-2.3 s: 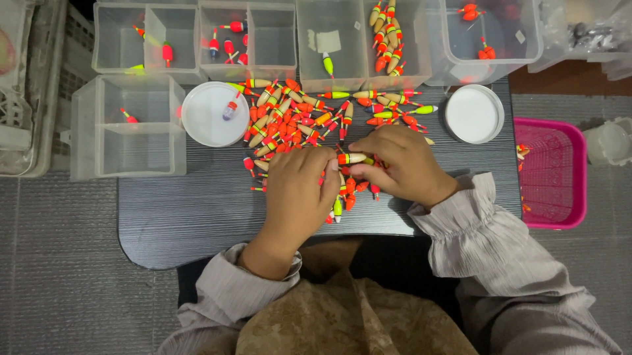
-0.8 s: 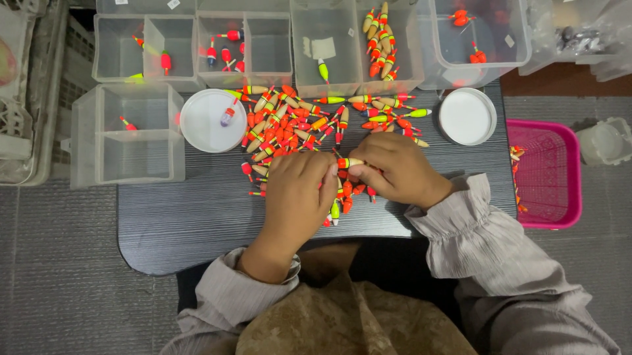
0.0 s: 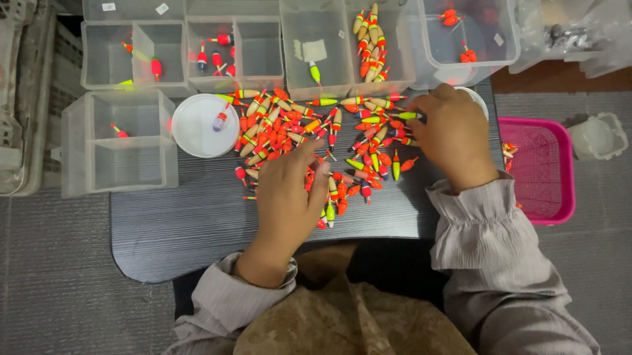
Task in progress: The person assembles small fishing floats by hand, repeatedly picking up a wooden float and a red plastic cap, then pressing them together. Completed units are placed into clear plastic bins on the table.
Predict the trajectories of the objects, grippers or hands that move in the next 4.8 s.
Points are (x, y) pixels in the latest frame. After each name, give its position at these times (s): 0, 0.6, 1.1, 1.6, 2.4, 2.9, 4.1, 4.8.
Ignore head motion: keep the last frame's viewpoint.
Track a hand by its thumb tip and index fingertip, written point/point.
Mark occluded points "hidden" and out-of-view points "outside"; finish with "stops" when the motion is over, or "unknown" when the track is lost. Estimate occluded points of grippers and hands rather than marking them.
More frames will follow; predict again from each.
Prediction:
neon yellow float: (407, 115) (343, 163) (342, 165) (340, 164) (340, 163) (338, 160) (345, 95) (313, 24)
left hand: (326, 164)/(322, 140) (328, 169)/(327, 166) (329, 170)/(328, 165) (327, 167)/(326, 163) (327, 169)/(328, 168) (328, 168)/(327, 166) (309, 161)/(302, 139) (321, 166)/(314, 156)
right hand: (414, 122)/(416, 111) (345, 167)/(342, 156) (337, 174)/(336, 156) (340, 172)/(341, 159) (342, 178)/(343, 161) (346, 168)/(341, 162) (359, 107)/(361, 92) (330, 160)/(333, 148)

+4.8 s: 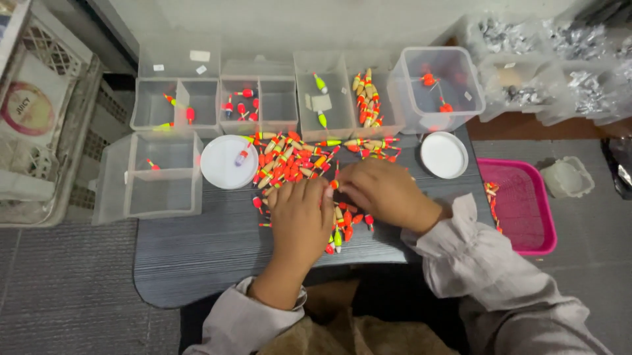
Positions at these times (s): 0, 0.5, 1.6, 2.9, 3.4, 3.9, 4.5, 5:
wooden float with red and yellow bands: (336, 183) (347, 188) (347, 188) (348, 187) (346, 187) (349, 181) hidden hidden
wooden float with red and yellow bands: hidden hidden hidden hidden hidden hidden (374, 147) (342, 187)
left hand: (331, 193)/(324, 185) (335, 194)/(335, 195) (335, 191)/(335, 196) (338, 192)/(337, 196) (336, 191)/(336, 196) (333, 190)/(332, 185) (331, 189)/(325, 168) (340, 191)/(334, 183)
right hand: (338, 189)/(340, 180) (349, 199)/(343, 180) (349, 195)/(344, 182) (348, 199)/(348, 183) (349, 194)/(348, 186) (353, 187)/(351, 184) (376, 154)/(382, 148) (346, 191)/(345, 179)

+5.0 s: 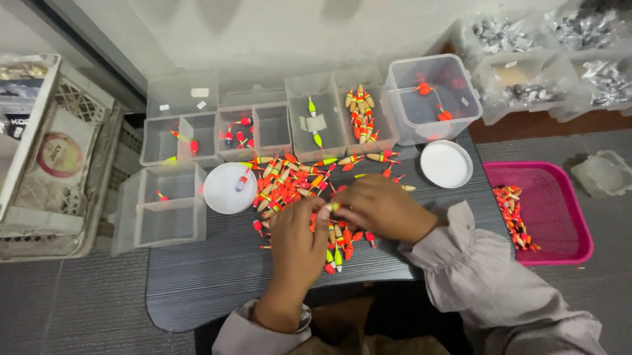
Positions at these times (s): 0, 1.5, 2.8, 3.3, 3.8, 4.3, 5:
wooden float with red and yellow bands: (332, 207) (332, 211) (336, 182) (333, 183) (335, 184) hidden hidden
left hand: (328, 212)/(324, 204) (325, 213)/(325, 210) (328, 188)/(326, 178) (335, 186)/(330, 174) (334, 186)/(329, 176) (325, 174)/(319, 150) (327, 179)/(327, 167)
right hand: (337, 210)/(335, 199) (342, 213)/(344, 207) (347, 185)/(346, 178) (347, 186)/(345, 180) (347, 188)/(344, 182) (361, 167)/(361, 162) (366, 188)/(363, 176)

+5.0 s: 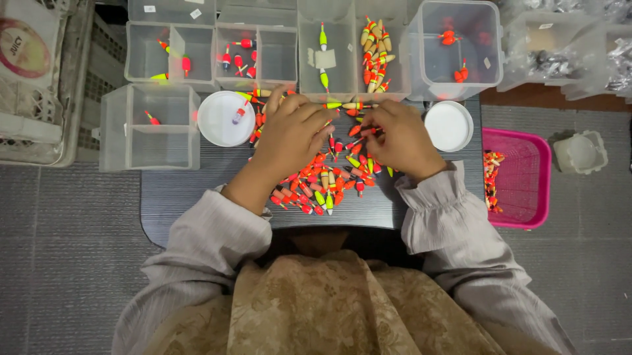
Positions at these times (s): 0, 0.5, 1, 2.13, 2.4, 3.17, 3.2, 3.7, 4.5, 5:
small orange float: (366, 131) (340, 142) (342, 131) (449, 66) stops
salmon float with black tip: hidden hidden hidden (343, 125) (344, 125) (347, 127) (346, 127) (292, 67) (271, 64) (265, 63)
left hand: (334, 126)/(335, 114) (344, 142)/(333, 134) (343, 137)/(338, 124) (340, 126)/(336, 119) (340, 123)/(337, 119) (337, 131)/(337, 118) (337, 132)/(336, 120) (271, 86)/(277, 71) (284, 88)/(289, 76) (301, 101)/(312, 93)
right hand: (368, 138)/(367, 126) (343, 144)/(340, 133) (354, 138)/(351, 135) (355, 129)/(355, 134) (355, 129)/(358, 137) (356, 133)/(355, 128) (356, 134)/(355, 128) (384, 147)/(384, 142) (423, 159)/(421, 151) (429, 160)/(437, 162)

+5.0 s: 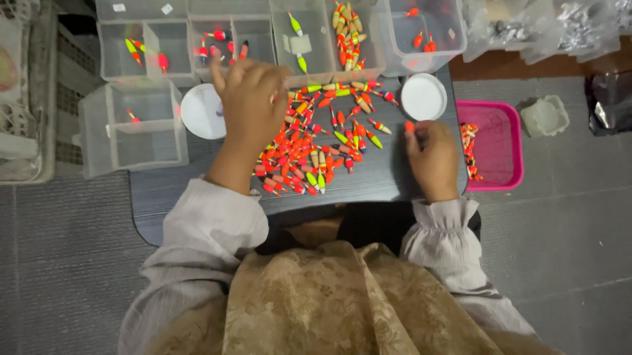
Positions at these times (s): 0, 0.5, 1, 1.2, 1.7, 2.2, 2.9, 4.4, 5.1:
round orange float: (410, 127) (315, 103) hidden hidden hidden (316, 106) stops
left hand: (282, 83)/(292, 74) (314, 107)/(304, 106) (305, 98)/(300, 93) (306, 102)/(303, 95) (305, 117)/(304, 108) (310, 112)/(304, 109) (307, 106)/(303, 104) (309, 102)/(308, 101) (310, 102)/(311, 100)
right hand: (410, 131)/(417, 131) (321, 110)/(319, 98) (322, 118)/(320, 107) (319, 131)/(318, 113) (312, 134)/(311, 117) (315, 112)/(314, 100) (317, 106)/(318, 96) stops

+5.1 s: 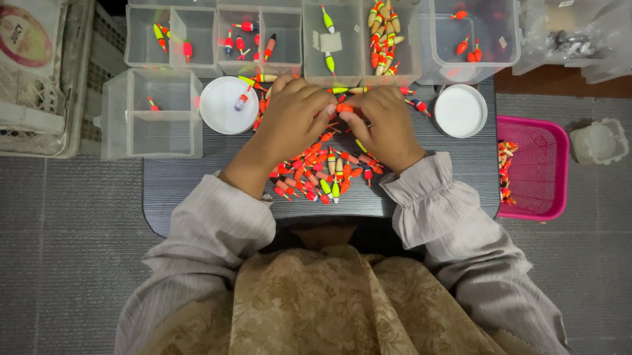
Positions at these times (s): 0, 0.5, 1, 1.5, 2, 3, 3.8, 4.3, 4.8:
round orange float: (345, 108) (380, 86) (457, 18) stops
pink and navy float: (421, 106) (421, 106) (421, 106) (393, 100) (337, 115) (342, 111) stops
left hand: (333, 106)/(335, 104) (333, 104)/(336, 94) (329, 104)/(330, 94) (333, 118)/(337, 102) (341, 117)/(335, 106) (341, 113)/(335, 104) (342, 112)/(337, 99) (343, 112)/(342, 94) (342, 113)/(339, 99)
right hand: (341, 115)/(346, 101) (373, 92)/(374, 85) (434, 111)/(438, 103) (390, 109)/(401, 98) (347, 116)/(347, 108) (351, 114)/(350, 108) (351, 113)/(348, 109) (353, 110)/(350, 112) (353, 112)/(349, 116)

